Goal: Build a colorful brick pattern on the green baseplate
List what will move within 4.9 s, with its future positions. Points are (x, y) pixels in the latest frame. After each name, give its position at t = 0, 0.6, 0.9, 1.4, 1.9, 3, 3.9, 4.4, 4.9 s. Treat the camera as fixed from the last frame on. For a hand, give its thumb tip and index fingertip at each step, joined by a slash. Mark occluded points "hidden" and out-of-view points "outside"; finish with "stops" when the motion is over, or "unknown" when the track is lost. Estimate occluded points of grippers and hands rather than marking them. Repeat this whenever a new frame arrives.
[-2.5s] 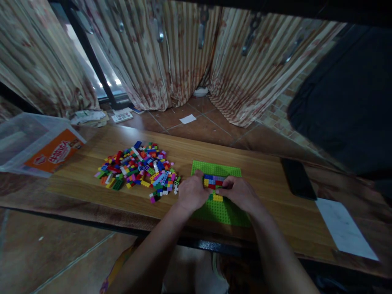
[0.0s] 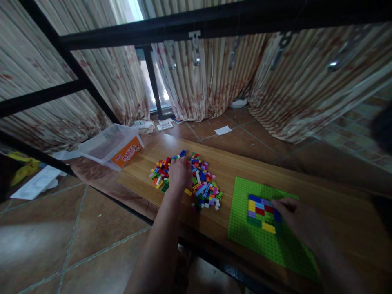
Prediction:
small orange brick: hidden hidden (245, 182) (281, 210) (278, 219) (272, 220) stops
left hand: (188, 164)/(190, 157) (190, 159)/(189, 155) (241, 181)/(238, 174) (281, 215)/(270, 193) (256, 205)/(260, 202) (256, 207)/(261, 206) stops
right hand: (272, 201)/(274, 209) (276, 201)/(276, 208) (283, 196)/(280, 202) (277, 216)/(269, 206) (274, 224)/(271, 221) (275, 217)/(270, 220) (270, 223)/(268, 222) (270, 219)/(268, 222) (270, 219)/(269, 222)

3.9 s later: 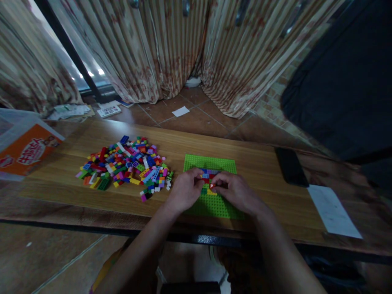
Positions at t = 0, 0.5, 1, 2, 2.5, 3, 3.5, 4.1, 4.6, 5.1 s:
small pink brick: (143, 198) (143, 198) (143, 198) (143, 198) (143, 198) (143, 198) (143, 198) (143, 198) (142, 205) (164, 173)
left hand: (201, 182)/(206, 177) (201, 181)/(206, 177) (201, 182)/(206, 177) (201, 182)/(206, 177) (211, 184)/(205, 174) (210, 185)/(204, 173) (210, 183)/(206, 175) (101, 152)/(100, 152) (96, 154)/(97, 154) (161, 166)/(161, 173)
right hand: (213, 189)/(212, 189) (213, 186)/(212, 188) (213, 185)/(212, 188) (212, 188)/(210, 190) (223, 178)/(219, 178) (222, 178)/(219, 180) (213, 168)/(212, 167) (158, 196)/(152, 198) (141, 205)/(142, 206) (166, 177)/(161, 171)

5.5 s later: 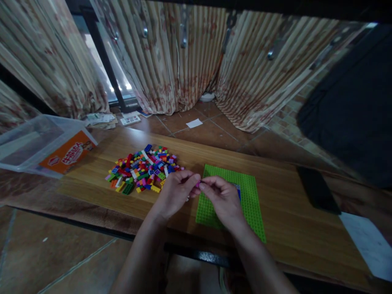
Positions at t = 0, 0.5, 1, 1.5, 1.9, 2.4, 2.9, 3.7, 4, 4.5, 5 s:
small pink brick: (198, 185) (204, 181) hidden hidden hidden (238, 194) (237, 194) (233, 198) stops
left hand: (203, 175)/(200, 186) (208, 182)/(205, 186) (190, 171)/(188, 175) (206, 180)/(204, 183) (229, 192)/(230, 193) (241, 198)/(240, 198) (237, 199)/(238, 197) (224, 195)/(226, 192) stops
right hand: (200, 184)/(200, 185) (203, 184)/(204, 184) (199, 186)/(199, 187) (214, 180)/(208, 178) (232, 188)/(230, 191) (241, 194)/(238, 194) (239, 194)/(235, 194) (235, 198)/(233, 201) (236, 197)/(237, 199) stops

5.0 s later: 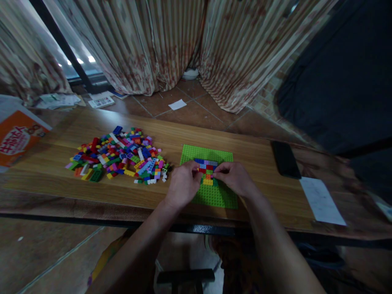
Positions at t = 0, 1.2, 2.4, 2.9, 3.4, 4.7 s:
small pink brick: (212, 176) (206, 170) (211, 178) stops
left hand: (200, 173)/(202, 170) (207, 169)/(205, 166) (197, 162)/(198, 161) (197, 163)/(198, 162) (197, 164)/(198, 162) (190, 166)/(191, 161)
right hand: (213, 175)/(214, 175) (204, 173)/(203, 171) (212, 178)/(212, 180) (212, 177)/(212, 180) (213, 176)/(214, 178) (213, 178)/(214, 161)

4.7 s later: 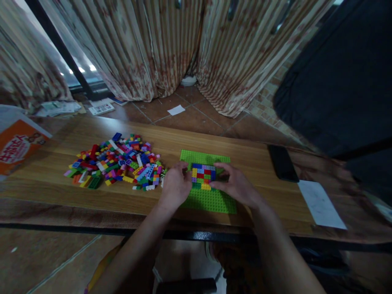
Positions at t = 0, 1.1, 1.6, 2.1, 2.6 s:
left hand: (189, 172)/(190, 166) (219, 188)/(216, 168) (223, 190)/(214, 167) stops
right hand: (211, 183)/(212, 166) (230, 166)/(227, 164) (233, 163)/(228, 161) (245, 185)/(237, 181) (244, 190)/(237, 188)

